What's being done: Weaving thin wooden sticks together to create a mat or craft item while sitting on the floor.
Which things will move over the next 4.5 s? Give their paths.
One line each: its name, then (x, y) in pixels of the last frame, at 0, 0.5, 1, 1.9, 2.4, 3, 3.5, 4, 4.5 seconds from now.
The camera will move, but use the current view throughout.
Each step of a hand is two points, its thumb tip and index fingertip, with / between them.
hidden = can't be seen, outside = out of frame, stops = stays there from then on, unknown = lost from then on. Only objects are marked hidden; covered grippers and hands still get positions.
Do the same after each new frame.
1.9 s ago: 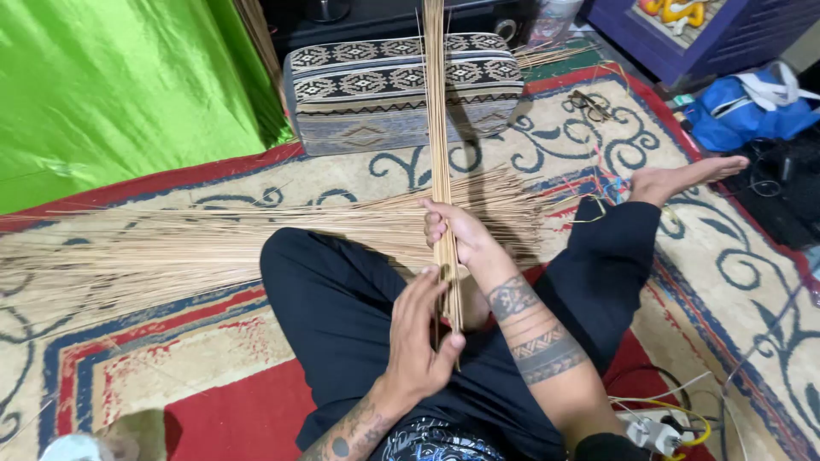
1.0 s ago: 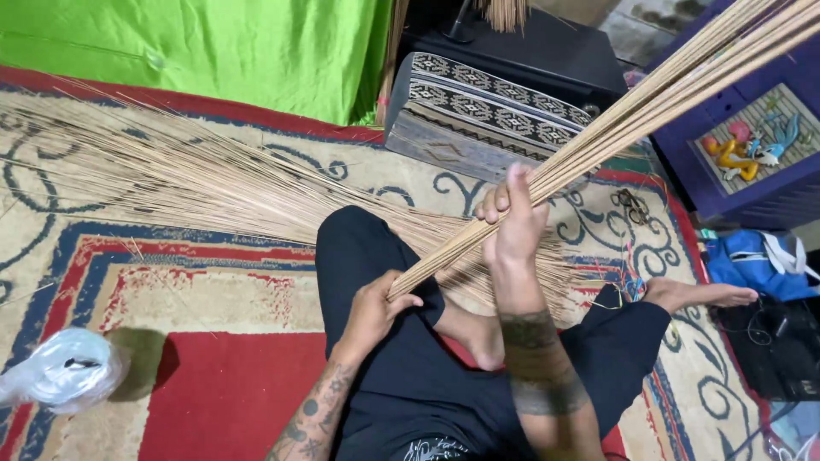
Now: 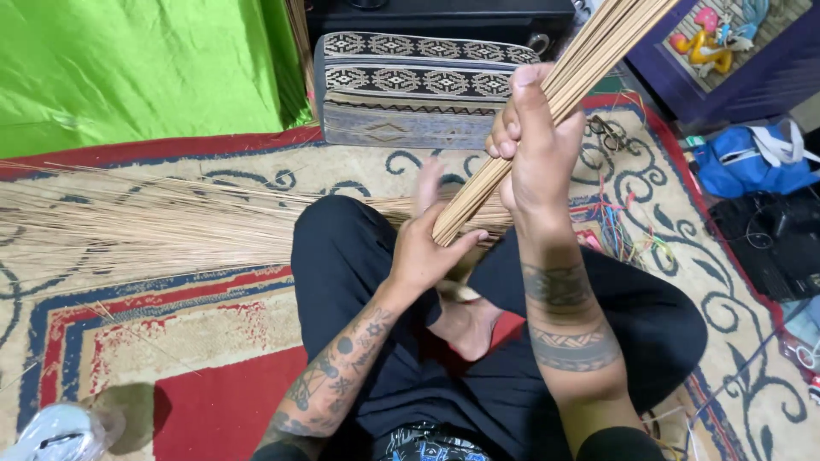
bundle of thin wooden sticks: (564, 92) (550, 57) (499, 46) (493, 4) outside outside outside (506, 43) (345, 146)
left hand: (483, 234)/(462, 212) (478, 168)/(473, 162) (463, 182)/(457, 177) (472, 113)/(458, 94) (469, 119)/(465, 114) (447, 136)/(442, 141) (444, 142)/(437, 143) (412, 223)/(404, 219) (296, 316)/(278, 307)
right hand: (525, 73)/(520, 88) (474, 94)/(480, 86) (466, 94)/(460, 113) (447, 43)/(451, 41) outside/(481, 7) (454, 8)/(445, 29) (444, 19)/(439, 39) (481, 42)/(483, 31) (390, 239)/(392, 223)

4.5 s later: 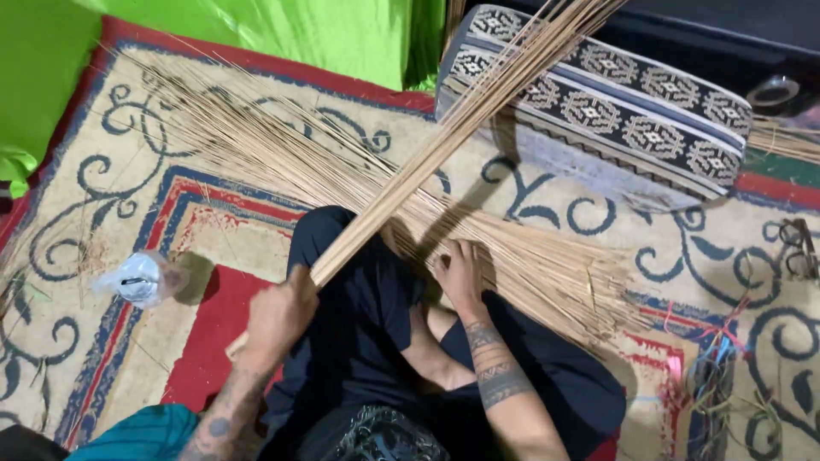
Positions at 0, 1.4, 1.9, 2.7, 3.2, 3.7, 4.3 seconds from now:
bundle of thin wooden sticks: (429, 156) (402, 165) stops
single thin wooden stick: hidden (601, 348) (687, 406) (568, 347) (589, 384) (580, 370) (577, 351)
left hand: (310, 296)/(299, 281) (396, 279)/(387, 233) (540, 337)/(555, 338) (426, 260)/(428, 254) (435, 265)/(438, 267) (433, 247)/(437, 244) (422, 231)/(423, 225)
right hand: (438, 258)/(447, 243) (611, 357)/(611, 349) (708, 446)/outside (529, 320)/(519, 312) (530, 332)/(518, 325) (528, 327)/(521, 319) (542, 313)/(537, 306)

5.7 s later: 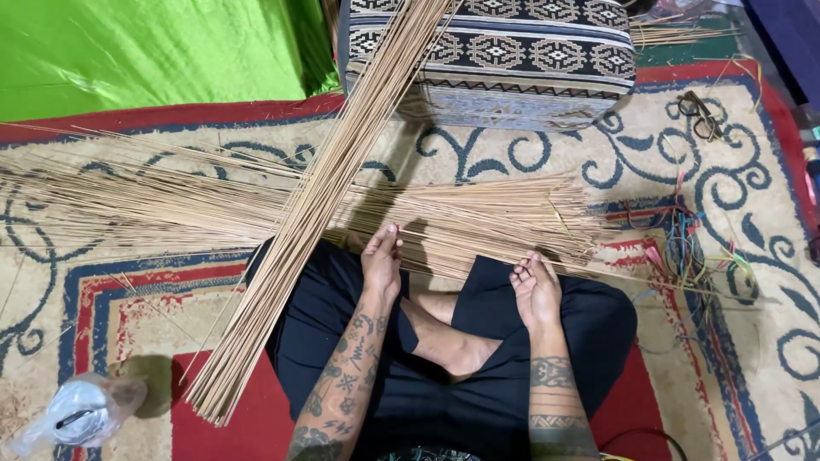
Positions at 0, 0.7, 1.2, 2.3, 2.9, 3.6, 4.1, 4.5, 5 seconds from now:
bundle of thin wooden sticks: (329, 179) (329, 179) (329, 179) (329, 179) (329, 179) (336, 172) (348, 130) (369, 157) (359, 171)
single thin wooden stick: (564, 265) (564, 259) (573, 263) (564, 265) (563, 260) (601, 277) stops
single thin wooden stick: hidden hidden (340, 145) (388, 111) (405, 91) (354, 87) hidden hidden hidden
left hand: (396, 227)/(394, 224) (305, 217)/(290, 188) (315, 208)/(310, 193) (328, 180)/(330, 166) (274, 171)/(296, 203) (315, 188)/(323, 191) (327, 238)/(317, 213) (324, 281)/(319, 263) (335, 286)/(303, 234)
right hand: (535, 254)/(528, 252) (535, 252)/(529, 249) (539, 252)/(532, 249) (526, 250)/(519, 248) (526, 249)/(519, 246) (379, 185)/(415, 192) (360, 84)/(357, 103) (375, 114)/(378, 126) (367, 149)/(382, 144)

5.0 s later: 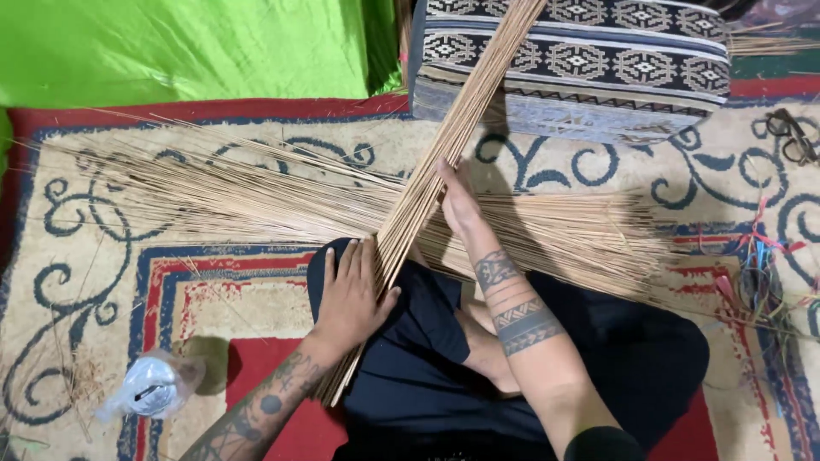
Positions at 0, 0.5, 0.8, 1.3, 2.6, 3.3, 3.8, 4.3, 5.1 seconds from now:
bundle of thin wooden sticks: (429, 179) (438, 189) (438, 189) (438, 189) (547, 182) (539, 186) (541, 189) (546, 183) (548, 185)
left hand: (397, 293)/(369, 239) (507, 327)/(492, 269) (520, 306)/(498, 277) (518, 307)/(495, 269) (529, 295)/(522, 292) (531, 275)/(524, 274) (518, 313)/(505, 304) (515, 281)/(491, 275) (519, 327)/(499, 290)
right hand: (438, 157)/(448, 151) (509, 265)/(514, 252) (507, 264)/(509, 254) (506, 264)/(509, 255) (514, 218)/(508, 224) (516, 254)/(520, 244) (526, 244)/(519, 244) (544, 250)/(551, 241) (529, 244)/(536, 227)

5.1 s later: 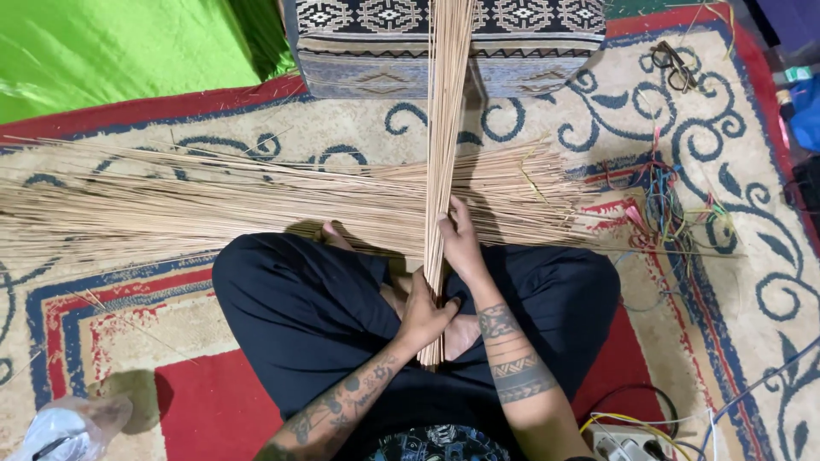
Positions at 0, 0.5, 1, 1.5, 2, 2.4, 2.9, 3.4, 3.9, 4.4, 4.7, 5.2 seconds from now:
single thin wooden stick: hidden hidden hidden hidden hidden hidden hidden hidden (183, 185) (239, 155) (369, 166) (545, 210)
left hand: (451, 294)/(427, 262) (428, 279)/(428, 243) (453, 293)/(433, 262) (398, 231)/(372, 217) (339, 188)/(313, 183) (371, 225)/(350, 202) (361, 213)/(360, 197) (341, 181)/(342, 180) (105, 194)/(117, 195) (100, 227)/(111, 222) (161, 208)/(176, 205) (309, 222)/(329, 206)
right hand: (444, 210)/(451, 192) (433, 256)/(451, 217) (416, 220)/(429, 208) (471, 215)/(470, 208) (516, 217)/(518, 197) (499, 220)/(496, 208) (489, 215)/(490, 195) (490, 218)/(488, 208) (495, 208)/(495, 200) (435, 160)/(429, 150) (433, 352)/(411, 344) (394, 282)/(394, 252)

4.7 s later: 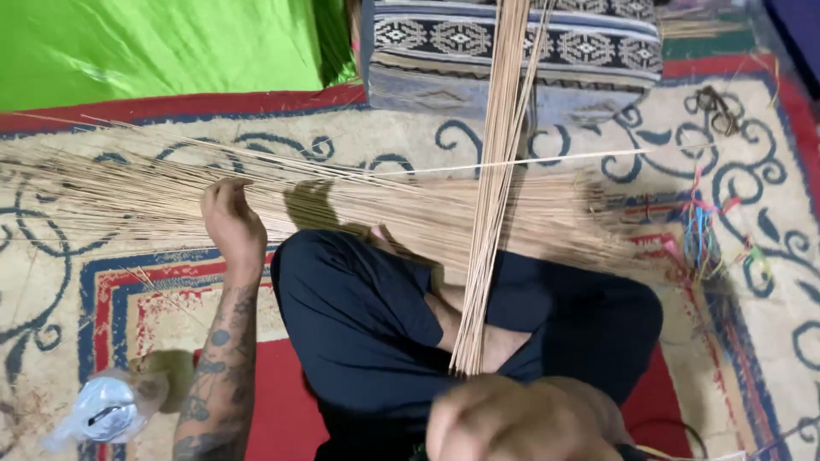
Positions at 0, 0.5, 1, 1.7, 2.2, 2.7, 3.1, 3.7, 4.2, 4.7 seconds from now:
single thin wooden stick: (429, 170) (611, 226) (561, 256) (440, 204) (454, 210) (480, 307) (524, 235) (590, 250) (486, 201) (530, 224)
left hand: (235, 188)/(249, 187) (382, 214)/(404, 200) (412, 228)/(406, 227) (308, 163)/(320, 158) (314, 164)/(315, 166) (356, 192)/(363, 183) (323, 187)/(329, 183) (398, 207)/(398, 203) (346, 165)/(348, 167) (446, 212)/(447, 210)
right hand: (522, 340)/(495, 332) (473, 276)/(468, 249) (622, 260)/(605, 260) (636, 243)/(623, 238) (635, 240)/(626, 244) (609, 241)/(604, 241) (629, 245)/(620, 238) (575, 243)/(566, 239) (620, 228)/(619, 231) (588, 225)/(587, 227)

